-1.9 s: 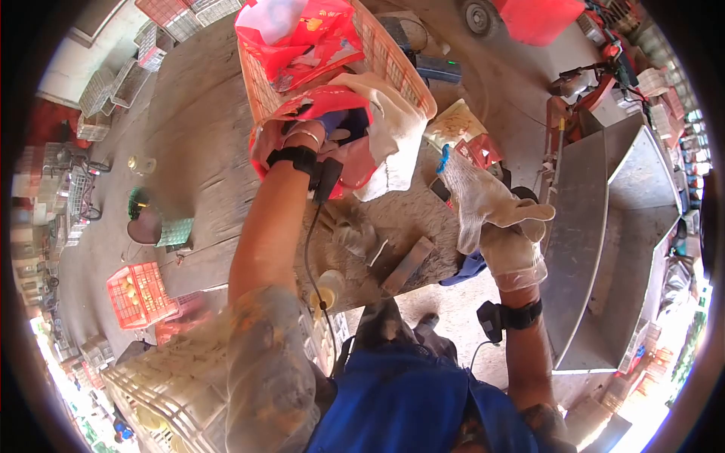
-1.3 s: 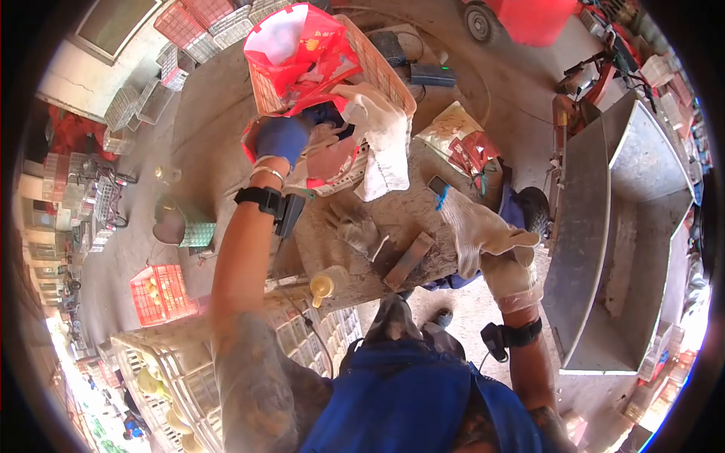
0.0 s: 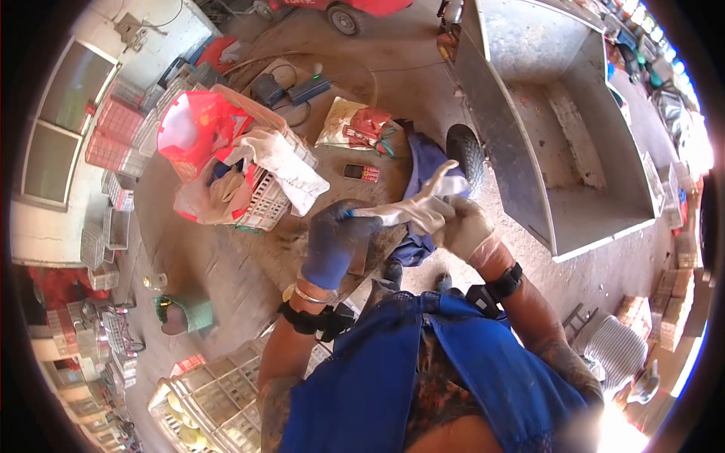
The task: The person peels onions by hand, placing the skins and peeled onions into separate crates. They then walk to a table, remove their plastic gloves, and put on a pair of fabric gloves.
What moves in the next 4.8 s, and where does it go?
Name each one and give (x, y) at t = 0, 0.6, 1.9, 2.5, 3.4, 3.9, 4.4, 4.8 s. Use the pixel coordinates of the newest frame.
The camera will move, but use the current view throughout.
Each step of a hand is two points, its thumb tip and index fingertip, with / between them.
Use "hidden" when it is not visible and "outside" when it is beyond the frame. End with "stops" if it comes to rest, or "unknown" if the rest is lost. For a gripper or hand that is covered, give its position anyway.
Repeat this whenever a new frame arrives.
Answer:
white fabric glove with blue cuff trim: (415, 208) (458, 219) (460, 250) (454, 238) (477, 230) (468, 214) (485, 228) (484, 223)
left hand: (377, 220)/(375, 212) (446, 257)/(445, 250) (419, 255)/(416, 257) (459, 268)/(448, 258) (459, 270)/(450, 260) (454, 263)/(452, 261) (492, 257)/(488, 256) (473, 263)/(473, 254)
right hand: (450, 195)/(430, 195) (456, 251)/(447, 244) (465, 259)/(451, 245) (460, 275)/(438, 250) (464, 248)/(452, 210) (459, 210)/(456, 211) (460, 235)/(458, 226) (475, 236)/(464, 206)

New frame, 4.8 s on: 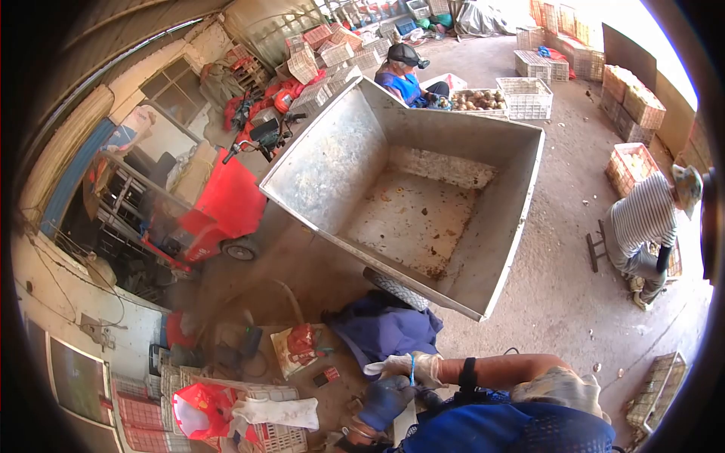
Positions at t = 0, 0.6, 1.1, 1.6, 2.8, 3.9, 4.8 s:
white fabric glove with blue cuff trim: (394, 366) (381, 360) (361, 357) (367, 383) (371, 347) (362, 362) (345, 358)
left hand: (416, 392)/(410, 387) (417, 394)/(418, 387) (410, 407)/(412, 401) (407, 417)/(404, 404) (403, 384)/(390, 382) (391, 384)/(383, 385) (359, 377)/(362, 377)
right hand: (388, 385)/(366, 373) (368, 376)/(354, 364) (358, 361)/(336, 365) (372, 408)/(331, 397) (355, 357)/(334, 347) (342, 379)/(325, 360) (335, 318)/(299, 339)

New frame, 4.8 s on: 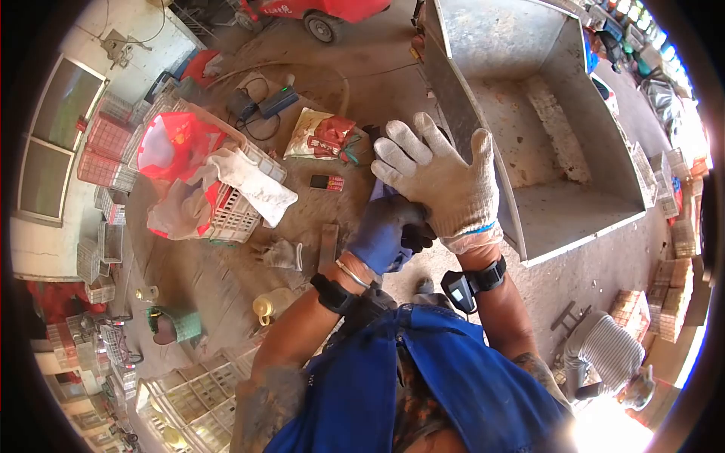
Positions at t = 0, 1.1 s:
white fabric glove with blue cuff trim: (444, 181) (435, 242)
left hand: (427, 212)/(427, 215) (387, 233)/(394, 229)
right hand: (493, 134)/(417, 118) (405, 224)/(387, 228)

